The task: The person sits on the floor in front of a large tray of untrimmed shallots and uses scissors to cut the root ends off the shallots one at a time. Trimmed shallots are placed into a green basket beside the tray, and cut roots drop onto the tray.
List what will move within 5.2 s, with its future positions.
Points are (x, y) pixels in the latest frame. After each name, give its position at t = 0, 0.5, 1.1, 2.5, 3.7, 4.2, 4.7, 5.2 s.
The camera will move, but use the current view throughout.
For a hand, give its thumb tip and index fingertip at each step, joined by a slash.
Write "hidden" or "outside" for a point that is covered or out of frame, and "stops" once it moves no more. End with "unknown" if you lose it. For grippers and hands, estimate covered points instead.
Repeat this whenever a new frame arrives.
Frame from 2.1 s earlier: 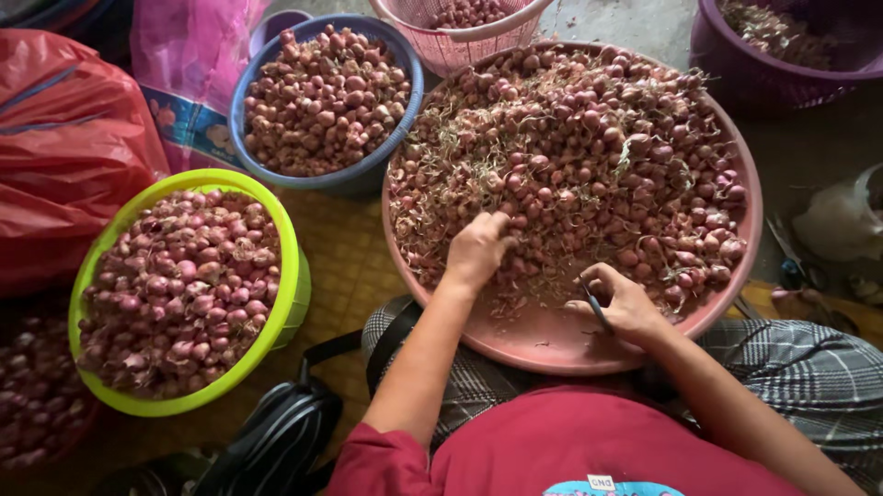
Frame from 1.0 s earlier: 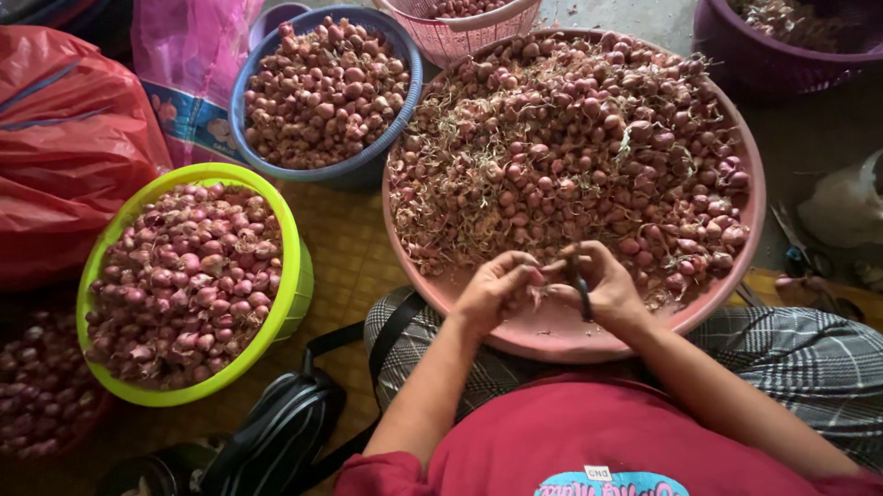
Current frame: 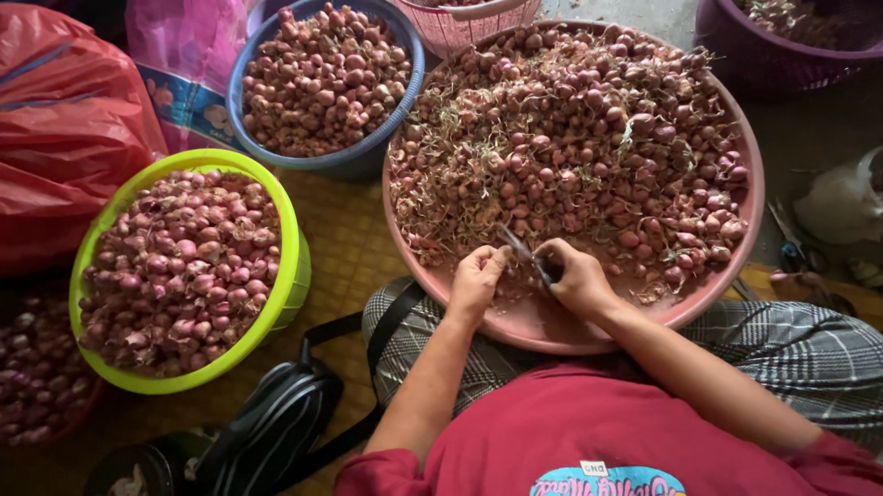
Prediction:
black-handled scissors: (533, 260) (552, 245) (573, 232) (578, 284) (578, 298) (565, 287) (557, 299) (572, 310)
small red shallot: (502, 258) (520, 282) (540, 280) (492, 242) hidden hidden hidden hidden
left hand: (507, 248)/(507, 263) (505, 280)/(513, 263) (536, 289)/(543, 276) (479, 221)/(505, 224) (502, 281)/(505, 272) (496, 278)/(491, 271) (524, 290)/(513, 274) (529, 298)/(523, 282)
right hand: (535, 280)/(538, 256) (531, 272)/(537, 241) (542, 268)/(548, 236) (552, 287)/(560, 262) (554, 303)/(560, 274) (541, 289)/(558, 258) (556, 330)/(572, 302) (556, 321)/(564, 309)

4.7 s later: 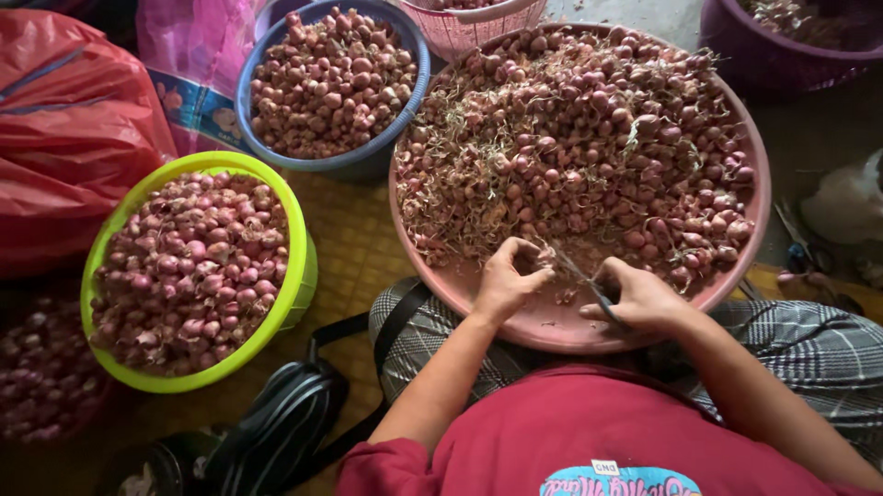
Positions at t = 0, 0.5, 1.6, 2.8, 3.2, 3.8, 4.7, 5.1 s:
black-handled scissors: (586, 281) (602, 294) (595, 258) (586, 262) (596, 264) (630, 264) (594, 268) (579, 286)
small red shallot: (544, 258) (556, 264) (565, 264) (563, 267) (563, 270) hidden hidden hidden
small red shallot: hidden hidden hidden hidden hidden (520, 231) (565, 279) (549, 272)
left hand: (552, 271)/(540, 255) (557, 280)/(549, 264) (559, 265)/(556, 256) (559, 275)/(559, 263) (562, 279)/(558, 265) (511, 238)/(513, 233) (562, 279)/(560, 269) (551, 270)/(546, 263)
right hand: (587, 313)/(602, 285) (585, 305)/(593, 293) (574, 262)/(580, 236) (569, 271)/(571, 247) (579, 270)/(581, 243) (603, 266)/(612, 238) (574, 270)/(579, 242) (575, 314)/(589, 284)

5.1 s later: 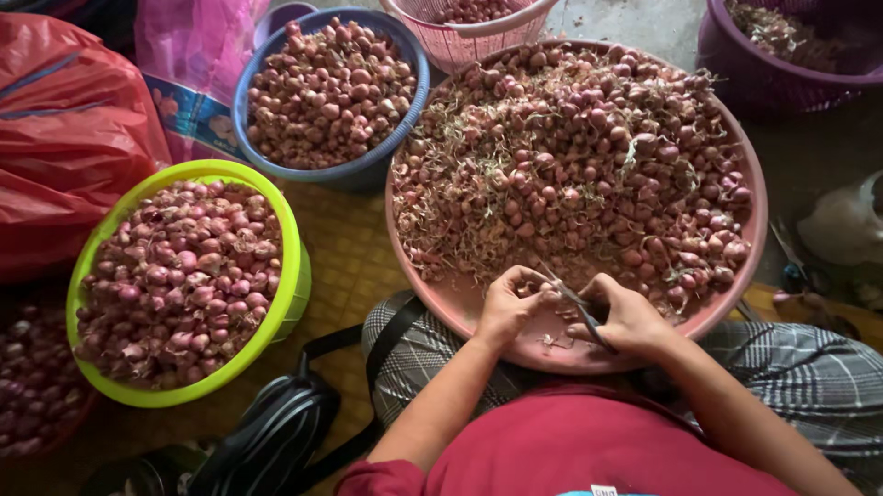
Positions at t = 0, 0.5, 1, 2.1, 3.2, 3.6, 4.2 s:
black-handled scissors: (577, 303) (581, 311) (617, 300) (592, 313) (618, 267) (604, 272) (618, 274)
small red shallot: hidden hidden (529, 260) (545, 284) (510, 290) hidden hidden
left hand: (548, 286)/(543, 279) (551, 295)/(543, 283) (524, 257)/(519, 254) (546, 282)/(545, 275) (517, 283)/(515, 282) (525, 280)/(528, 276) (533, 265)/(530, 258)
right hand: (573, 332)/(587, 301) (572, 330)/(584, 312) (587, 300)/(600, 278) (576, 319)/(585, 303) (602, 285)/(617, 258) (588, 295)/(603, 265) (600, 287)/(612, 262)

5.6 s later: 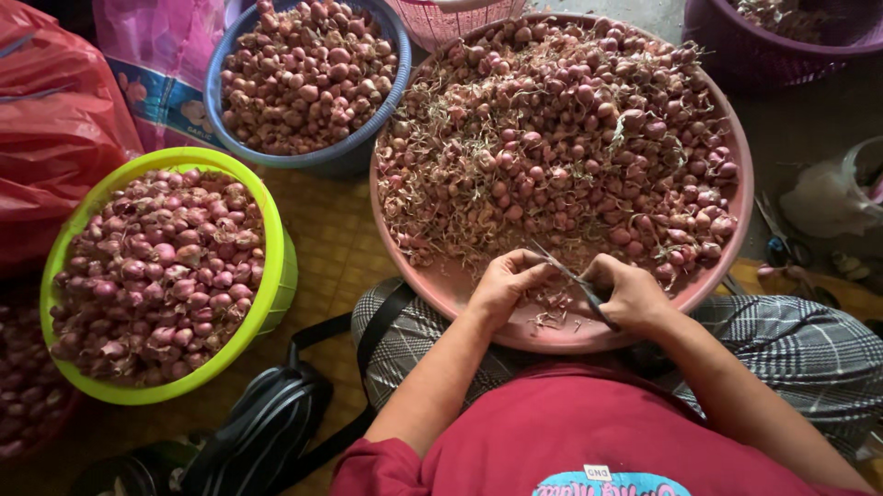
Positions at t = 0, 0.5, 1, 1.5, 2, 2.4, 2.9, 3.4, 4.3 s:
black-handled scissors: (577, 280) (575, 284) (572, 274) (589, 287) (598, 267) (617, 244) (600, 265) (591, 291) (620, 353)
small red shallot: (546, 266) (542, 262) (542, 257) (545, 270) (514, 195) hidden hidden hidden hidden
small red shallot: hidden hidden hidden hidden hidden hidden hidden (561, 287) (568, 314)
left hand: (547, 267)/(548, 264) (543, 268)/(543, 254) (538, 263)/(542, 253) (543, 269)/(545, 264) (501, 170)/(511, 173) (508, 95)/(501, 67) (550, 281)/(552, 270) (550, 288)/(548, 280) (563, 309)/(560, 303)
right hand: (575, 306)/(586, 284) (571, 309)/(583, 279) (573, 307)/(590, 277) (577, 306)/(588, 291) (570, 273)/(578, 248) (587, 247)/(595, 224) (576, 269)/(585, 239) (567, 296)/(577, 260) (594, 361)/(608, 338)

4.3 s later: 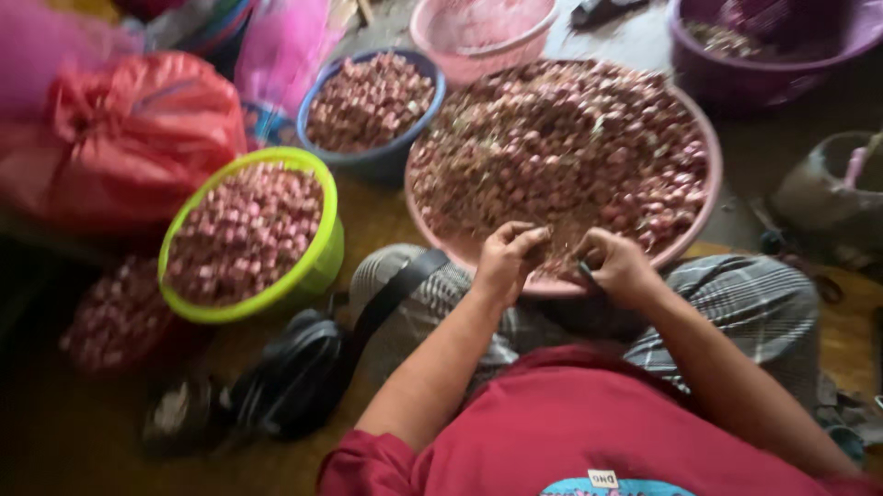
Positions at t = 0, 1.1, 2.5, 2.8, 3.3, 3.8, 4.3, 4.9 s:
black-handled scissors: (585, 269) (558, 212) (583, 212) (568, 214) (568, 231) (585, 212) (570, 210) (584, 207)
small red shallot: (541, 237) (523, 213) hidden hidden hidden hidden hidden hidden
left hand: (536, 231)/(535, 228) (521, 210)/(519, 209) (527, 205)/(528, 197) (522, 196)/(523, 193) (528, 206)/(527, 206) (537, 226)/(537, 214) (546, 230)/(543, 229) (546, 214)/(545, 214)
right hand: (562, 273)/(576, 259) (536, 210)/(549, 179) (560, 213)/(572, 201) (554, 226)/(565, 213) (552, 239)/(560, 232) (562, 213)/(571, 204) (553, 210)/(560, 188) (564, 210)/(574, 186)

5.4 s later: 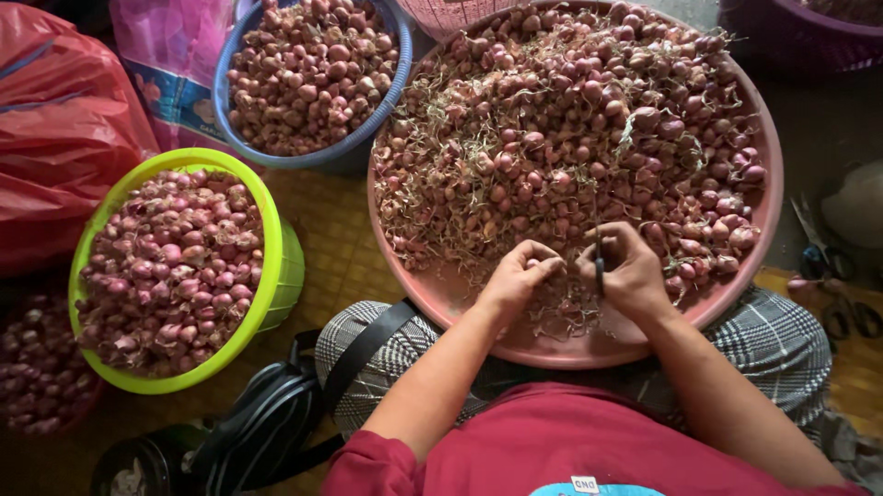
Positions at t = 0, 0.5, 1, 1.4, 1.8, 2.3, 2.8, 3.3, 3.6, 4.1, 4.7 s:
black-handled scissors: (599, 259) (618, 251) (608, 248) (592, 272) (604, 262) (582, 279) (577, 278) (568, 278) (580, 285) (611, 254) (609, 265)
small red shallot: hidden hidden (543, 239) (575, 255) (571, 263) (543, 257) (540, 261) (537, 242) (542, 255) hidden hidden
left hand: (557, 262)/(556, 258) (555, 234)/(559, 221) (542, 232)/(535, 233) (575, 252)/(572, 254) (566, 270)/(565, 264) (547, 266)/(547, 260) (546, 271)/(546, 261) (528, 245)/(532, 241) (532, 255)/(538, 247) (556, 259)/(558, 249) (569, 271)/(575, 270)
right hand: (576, 267)/(588, 235) (594, 249)/(609, 225) (584, 255)/(600, 227) (569, 272)/(577, 240) (578, 267)/(590, 236) (574, 302)/(589, 282) (571, 304)/(584, 283) (556, 303)/(572, 274) (561, 289)/(575, 274) (586, 257)/(605, 237) (588, 264)/(602, 234)

